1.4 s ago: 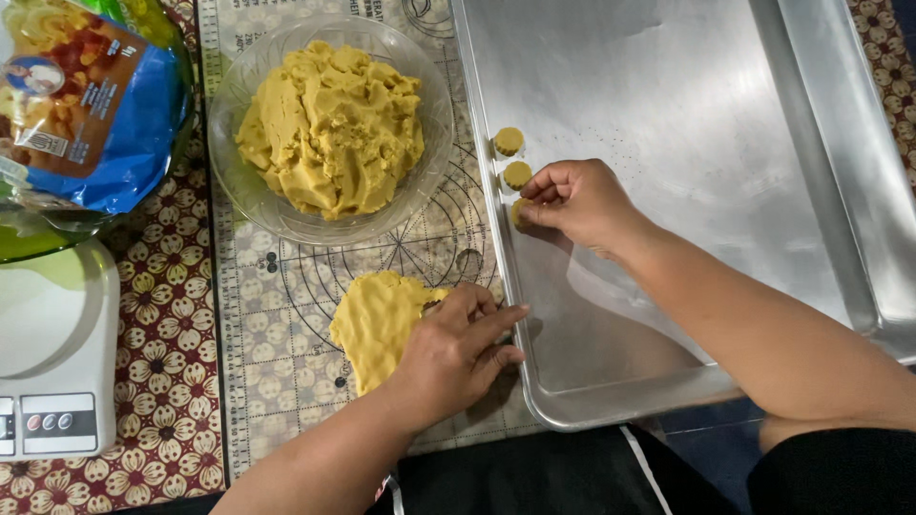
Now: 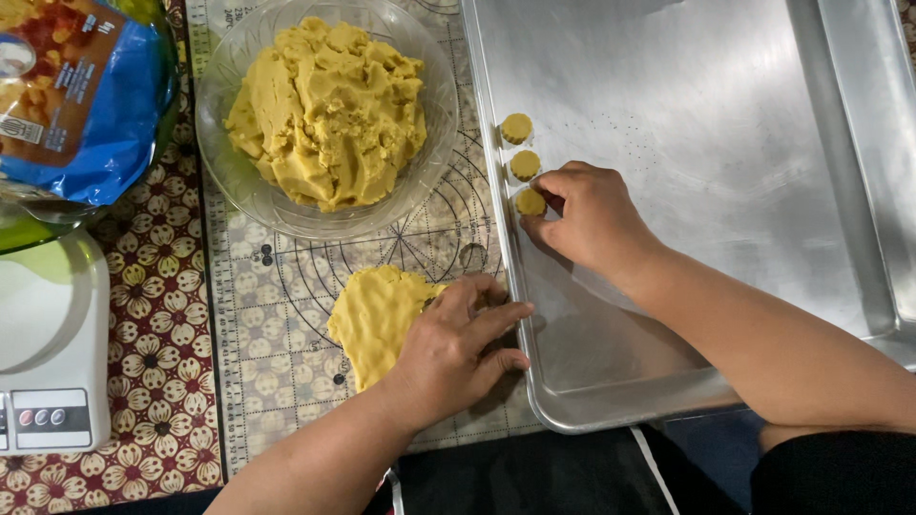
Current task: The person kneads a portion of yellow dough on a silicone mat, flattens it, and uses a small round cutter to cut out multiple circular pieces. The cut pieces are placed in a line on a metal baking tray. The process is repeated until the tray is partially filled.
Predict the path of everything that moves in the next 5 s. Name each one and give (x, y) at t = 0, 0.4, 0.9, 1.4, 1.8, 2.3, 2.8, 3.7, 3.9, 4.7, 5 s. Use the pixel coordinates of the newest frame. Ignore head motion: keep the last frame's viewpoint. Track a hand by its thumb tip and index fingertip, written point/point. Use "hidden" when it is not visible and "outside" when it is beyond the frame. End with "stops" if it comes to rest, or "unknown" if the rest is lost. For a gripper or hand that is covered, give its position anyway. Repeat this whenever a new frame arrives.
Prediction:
left hand: (534, 363)/(527, 309) (539, 362)/(527, 291) (485, 323)/(488, 280) (426, 357)/(395, 259) (469, 342)/(419, 259) (458, 384)/(388, 291) (472, 405)/(394, 290) (461, 422)/(379, 311) (461, 446)/(377, 307) (461, 433)/(353, 315) (456, 437)/(334, 319)
right hand: (524, 218)/(532, 190) (524, 222)/(533, 190) (532, 228)/(532, 191) (500, 279)/(467, 251) (484, 274)/(476, 244) (468, 273)/(462, 235) (395, 381)/(396, 286) (418, 444)/(390, 319) (398, 440)/(381, 308) (401, 446)/(362, 308) (431, 483)/(371, 354)

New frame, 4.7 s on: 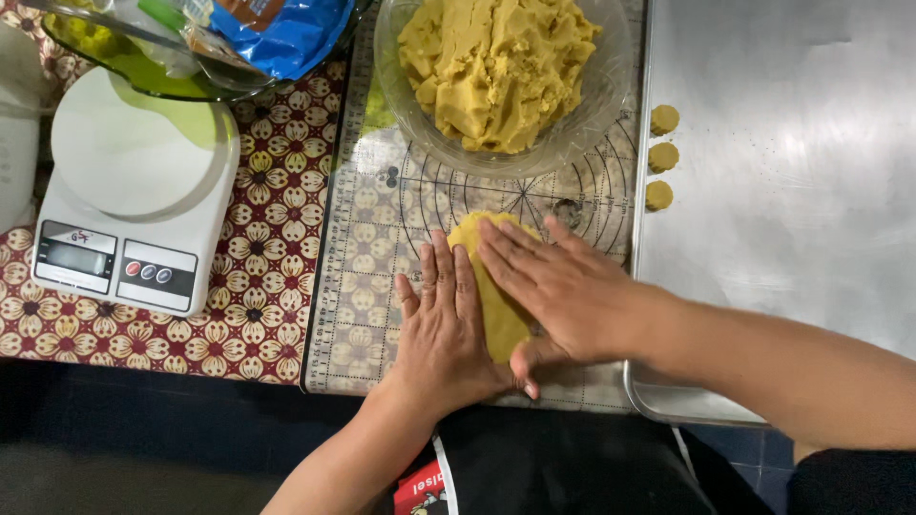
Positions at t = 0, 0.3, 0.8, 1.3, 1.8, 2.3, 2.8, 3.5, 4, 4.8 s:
small round metal cookie cutter: (567, 213) (567, 213) (567, 213) (567, 213) (565, 210) (565, 217) (526, 253) stops
left hand: (537, 393)/(459, 255) (537, 394)/(454, 251) (529, 407)/(464, 246) (545, 397)/(512, 263) (563, 402)/(526, 256) (565, 380)/(535, 241) (469, 358)/(477, 284) (506, 254)/(503, 248) (512, 259)/(498, 262) (495, 255)/(500, 235)
right hand: (506, 383)/(479, 248) (509, 429)/(475, 295) (519, 441)/(492, 301) (580, 273)/(568, 227) (579, 226)/(565, 200) (569, 234)/(557, 193) (530, 273)/(512, 233) (528, 265)/(541, 256) (550, 252)/(558, 273) (531, 259)/(531, 251)

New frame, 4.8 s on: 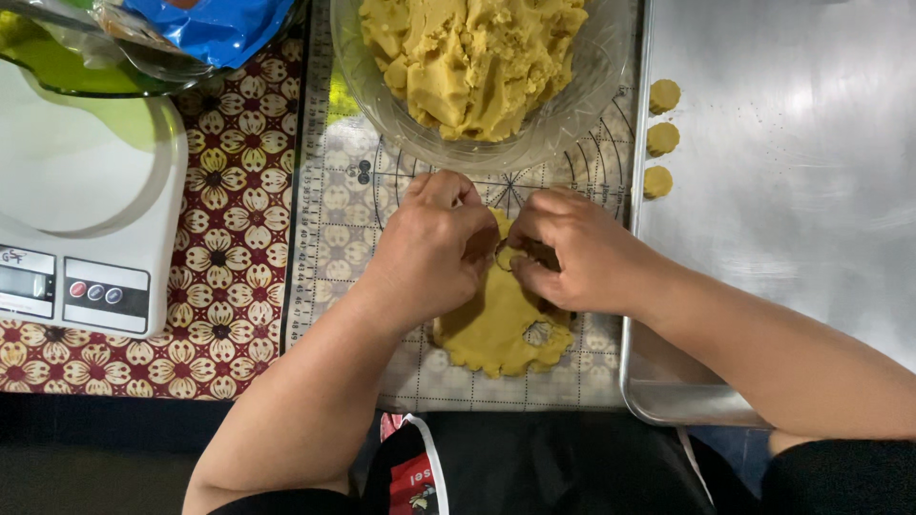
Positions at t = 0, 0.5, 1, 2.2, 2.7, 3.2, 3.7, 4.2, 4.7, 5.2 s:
small round metal cookie cutter: (508, 256) (511, 257) (540, 263) (551, 279) (579, 233) (562, 239) stops
round yellow dough piece: hidden hidden (538, 263) (554, 279) (539, 257) (558, 263) (685, 215) (660, 222) (645, 223) (644, 223)
left hand: (481, 257)/(485, 236) (490, 248)/(501, 229) (535, 272)/(546, 229) (541, 271)/(555, 247) (539, 264)/(552, 239) (551, 277)/(535, 190) (582, 327)/(593, 252) (596, 338)/(643, 303) (625, 321)/(656, 307) (638, 320)/(645, 308)
right hand: (519, 262)/(520, 252) (521, 262)/(521, 260) (542, 250)/(559, 230) (546, 282)/(535, 257) (581, 262)/(581, 212) (573, 281)/(561, 246) (689, 217)/(682, 207) (666, 227)/(663, 213) (655, 238)/(655, 209) (636, 235)/(646, 213)

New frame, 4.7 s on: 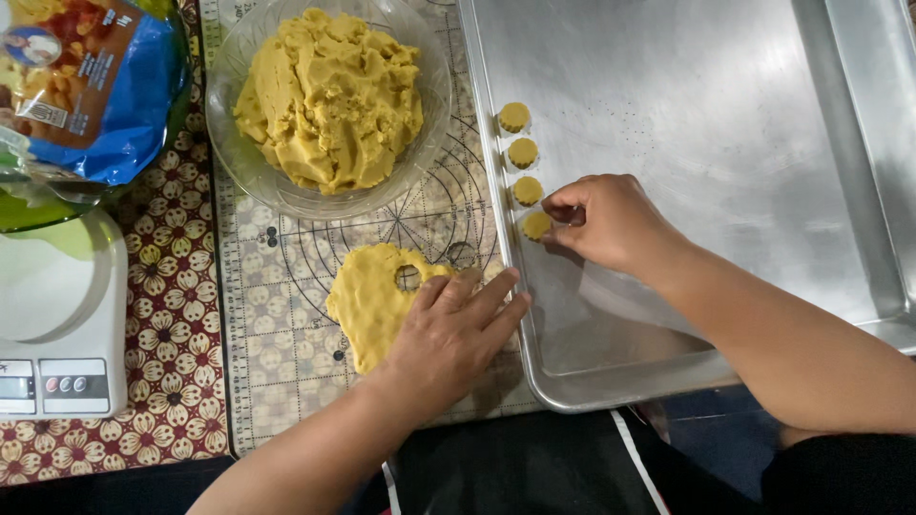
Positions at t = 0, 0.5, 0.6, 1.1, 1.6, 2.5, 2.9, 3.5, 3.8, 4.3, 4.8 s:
small round metal cookie cutter: (461, 256) (461, 256) (461, 256) (461, 256) (466, 254) (456, 274) (440, 318) (437, 314) (440, 314) (435, 314) (431, 313)
left hand: (500, 317)/(526, 299) (508, 314)/(520, 302) (508, 311)/(522, 300) (490, 303)/(520, 304) (386, 296)/(394, 256) (491, 430)/(425, 311) (401, 373)/(381, 363) (409, 334)/(411, 327) (417, 333)/(415, 327) (410, 336)/(403, 320) (384, 338)/(397, 306)
right hand: (547, 236)/(542, 210) (529, 237)/(535, 215) (528, 239)/(532, 215) (530, 243)/(537, 213) (488, 285)/(468, 257) (440, 297)/(439, 257) (450, 330)/(419, 308) (455, 310)/(431, 309) (438, 333)/(434, 313) (436, 329)/(442, 315) (440, 309)/(431, 314)

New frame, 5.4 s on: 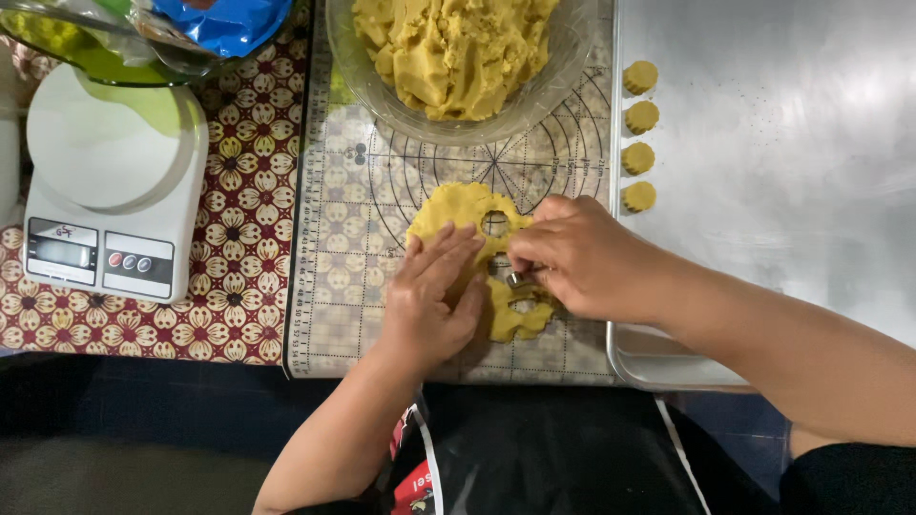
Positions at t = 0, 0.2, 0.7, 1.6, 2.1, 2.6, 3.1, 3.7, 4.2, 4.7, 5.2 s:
small round metal cookie cutter: (520, 278) (533, 269) (558, 223) (546, 222) (552, 234) (547, 236) (555, 228) (567, 199) (572, 211) stops
round yellow dough piece: hidden (533, 272) (559, 221) (546, 220) (552, 230) (545, 233) (548, 222) (541, 217) (580, 237) (653, 233) (639, 237)
left hand: (485, 279)/(487, 244) (506, 316)/(505, 257) (558, 220)/(564, 200) (546, 227)/(550, 210) (571, 237)/(572, 220) (557, 242)/(562, 226) (554, 241)/(568, 205) (542, 226)/(535, 174) (580, 257)/(559, 184) (586, 279)/(636, 262) (582, 287)/(621, 263)
right hand: (535, 277)/(527, 274) (547, 268)/(548, 263) (574, 256)/(589, 207) (595, 245)/(573, 211) (551, 248)/(552, 217) (543, 237)/(551, 219) (555, 248)/(553, 209) (559, 216)/(587, 195) (583, 242)/(575, 225) (649, 239)/(654, 221) (629, 240)/(638, 233)

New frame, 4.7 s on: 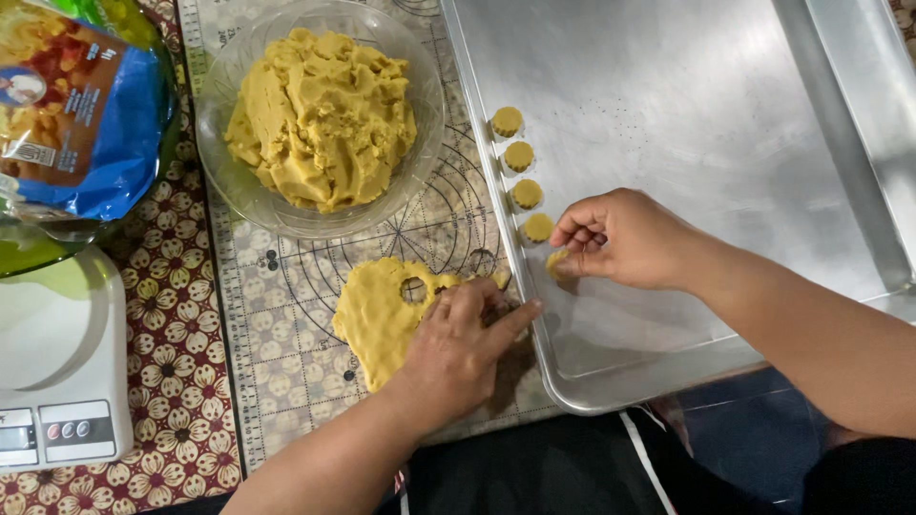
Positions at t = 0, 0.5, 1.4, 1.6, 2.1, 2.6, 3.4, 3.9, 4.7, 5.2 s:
small round metal cookie cutter: (479, 263) (479, 263) (479, 263) (479, 263) (476, 264) (488, 257) (436, 364) stops
left hand: (502, 328)/(541, 301) (507, 333)/(534, 302) (510, 319)/(529, 295) (490, 308)/(528, 289) (398, 289)/(434, 272) (482, 439)/(425, 347) (477, 460)/(388, 358) (405, 412)/(417, 380) (410, 410)/(410, 390) (413, 409)/(403, 370)
right hand: (556, 270)/(557, 251) (543, 273)/(551, 263) (545, 293)/(550, 269) (568, 264)/(570, 271) (498, 298)/(494, 279) (487, 282)/(470, 243) (447, 385)/(419, 356) (458, 359)/(443, 360) (459, 371)/(428, 354) (455, 372)/(443, 356)

